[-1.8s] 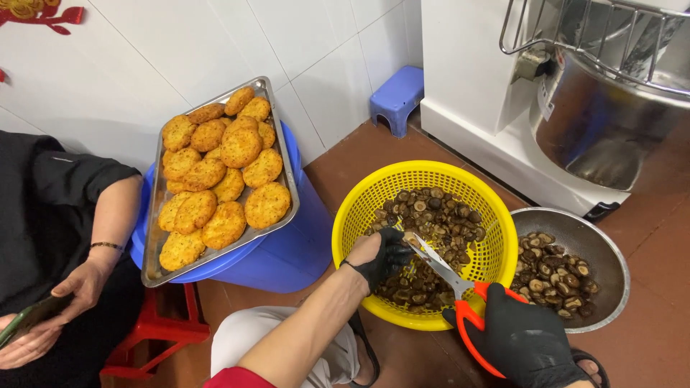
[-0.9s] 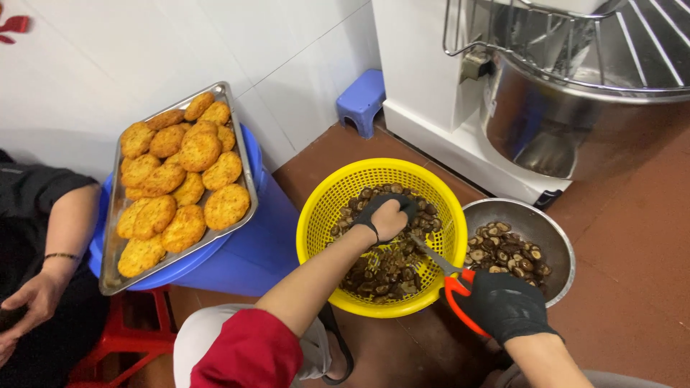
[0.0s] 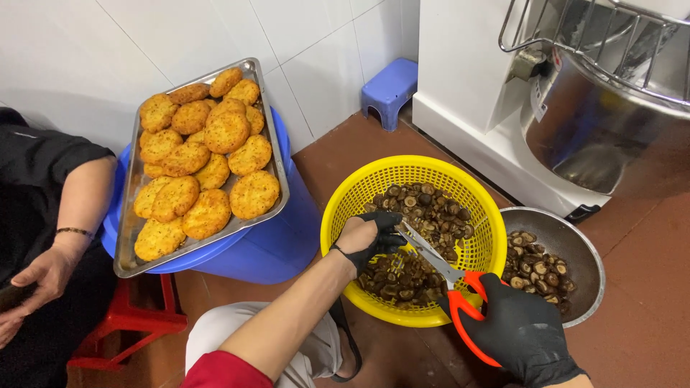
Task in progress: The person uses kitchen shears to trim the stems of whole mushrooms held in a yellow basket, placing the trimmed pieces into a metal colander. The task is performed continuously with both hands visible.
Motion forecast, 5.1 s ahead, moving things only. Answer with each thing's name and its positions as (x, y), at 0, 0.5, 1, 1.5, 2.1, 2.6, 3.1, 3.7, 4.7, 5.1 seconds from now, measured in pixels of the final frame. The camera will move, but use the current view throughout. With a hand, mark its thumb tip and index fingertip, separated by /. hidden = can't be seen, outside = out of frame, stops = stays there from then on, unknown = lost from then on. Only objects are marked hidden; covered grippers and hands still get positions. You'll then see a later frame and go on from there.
orange-handled kitchen shears: (453, 277) (451, 276) (461, 275) (465, 300) (494, 286) (456, 278) (449, 282) (452, 282) (466, 294) (461, 286)
brown mushroom: (398, 227) (405, 226) (410, 234) hidden hidden hidden hidden hidden hidden hidden
brown mushroom: hidden hidden hidden hidden hidden (399, 230) (400, 227) (415, 232) hidden hidden
left hand: (397, 218)/(402, 221) (393, 219)/(401, 219) (400, 228)/(407, 228) (496, 198)/(493, 191) (415, 224)/(411, 222) (399, 218)/(393, 224) (398, 218)/(395, 220) (403, 233)/(409, 228) (406, 215)/(404, 202) (405, 217)/(402, 218)
right hand: (453, 298)/(473, 284) (448, 298)/(474, 286) (457, 295)/(488, 297) (466, 311)/(485, 325) (494, 293)/(510, 316) (457, 300)/(476, 282) (446, 302)/(476, 306) (447, 302)/(475, 302) (466, 308)/(482, 303) (460, 302)/(481, 298)

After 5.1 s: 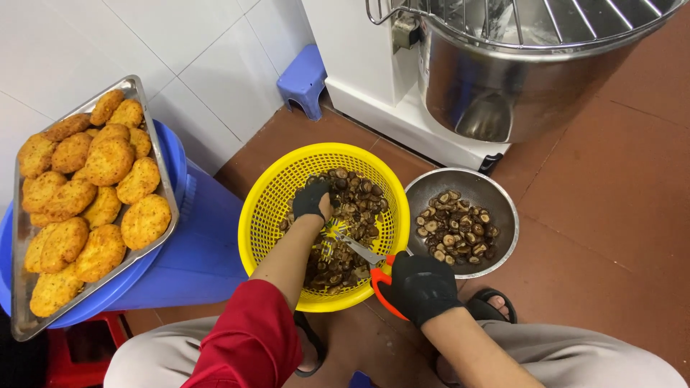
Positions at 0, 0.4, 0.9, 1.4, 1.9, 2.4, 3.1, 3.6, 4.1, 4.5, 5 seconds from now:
orange-handled kitchen shears: (375, 260) (378, 256) (361, 245) (364, 250) (375, 241) (390, 251) (382, 257) (368, 249) (379, 243) (374, 249) (374, 249)
brown mushroom: hidden hidden (314, 208) (322, 216) (309, 230) hidden hidden hidden hidden hidden hidden
left hand: (328, 204)/(325, 205) (320, 197)/(325, 193) (302, 209)/(306, 188) (297, 210)/(318, 198) (310, 219)/(317, 202) (340, 166)/(346, 156) (309, 237)/(310, 239) (323, 221)/(333, 206) (324, 209)/(330, 193) (327, 212)/(331, 200) (322, 209)/(328, 203)
right hand: (375, 275)/(396, 265) (377, 272)/(400, 259) (360, 267)/(383, 248) (362, 271)/(388, 258) (371, 264)/(397, 250) (385, 274)/(413, 258) (378, 279)/(401, 253) (367, 268)/(391, 255) (376, 263)/(406, 255) (372, 268)/(401, 255) (374, 272)/(399, 253)

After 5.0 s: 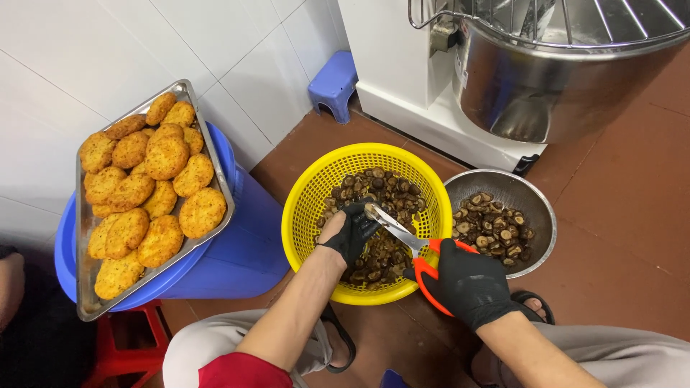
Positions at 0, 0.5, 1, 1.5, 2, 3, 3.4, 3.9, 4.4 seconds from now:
orange-handled kitchen shears: (417, 245) (420, 245) (435, 253) (428, 252) (412, 243) (416, 245) stops
left hand: (366, 206)/(371, 200) (371, 215)/(373, 209) (387, 180)/(391, 172) (331, 238)/(329, 237) (365, 206)/(369, 203) (367, 204)/(371, 202) (366, 204)/(368, 204) (371, 209)/(373, 209) (372, 210)/(376, 211)
right hand: (419, 266)/(442, 250) (415, 266)/(450, 267) (431, 274)/(459, 266) (426, 266)/(448, 257) (405, 262)/(434, 250) (408, 267)/(439, 267) (411, 265)/(440, 254) (408, 264)/(445, 265) (409, 262)/(440, 270)

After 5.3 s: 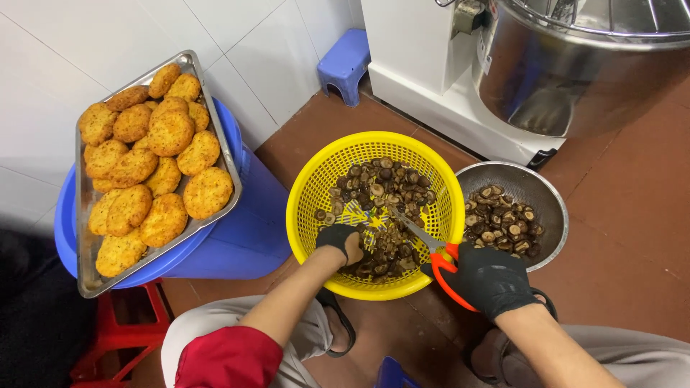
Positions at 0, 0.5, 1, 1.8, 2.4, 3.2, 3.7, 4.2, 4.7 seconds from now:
brown mushroom: hidden hidden (382, 193) (382, 193) (389, 192) (407, 198) hidden hidden hidden
left hand: (361, 250)/(350, 253) (365, 247)/(360, 249) (376, 194)/(382, 190) (372, 190)/(380, 204) (380, 188)/(389, 200) (398, 192)/(403, 201) (356, 236)/(351, 241) (360, 241)/(353, 247) (373, 193)/(382, 191)

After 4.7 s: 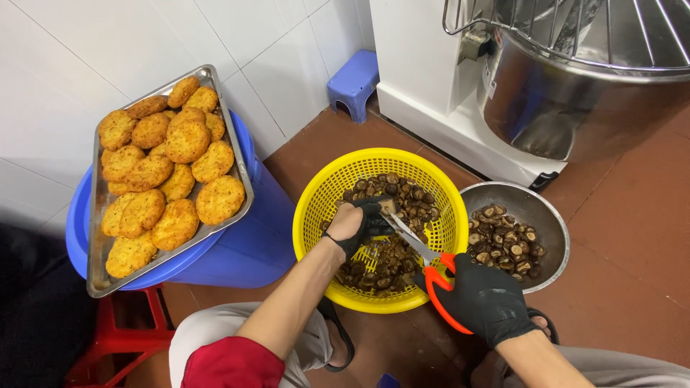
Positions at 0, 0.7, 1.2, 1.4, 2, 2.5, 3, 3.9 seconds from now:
orange-handled kitchen shears: (429, 255) (435, 252) (439, 268) (445, 268) (438, 254) (439, 250) (433, 253) (452, 254)
brown mushroom: (387, 206) (397, 215) (470, 195) hidden hidden hidden hidden hidden
left hand: (378, 206)/(387, 204) (386, 214)/(392, 216) (423, 203)/(434, 170) (393, 224)/(398, 221) (384, 216)/(392, 221) (383, 205)/(393, 208) (383, 202)/(379, 219) (398, 224)/(398, 231)
right hand: (425, 274)/(456, 268) (434, 270)/(462, 270) (438, 282)/(457, 278) (443, 283)/(463, 290) (437, 275)/(462, 268) (435, 271)/(466, 266) (433, 274)/(458, 261) (437, 268)/(465, 280)

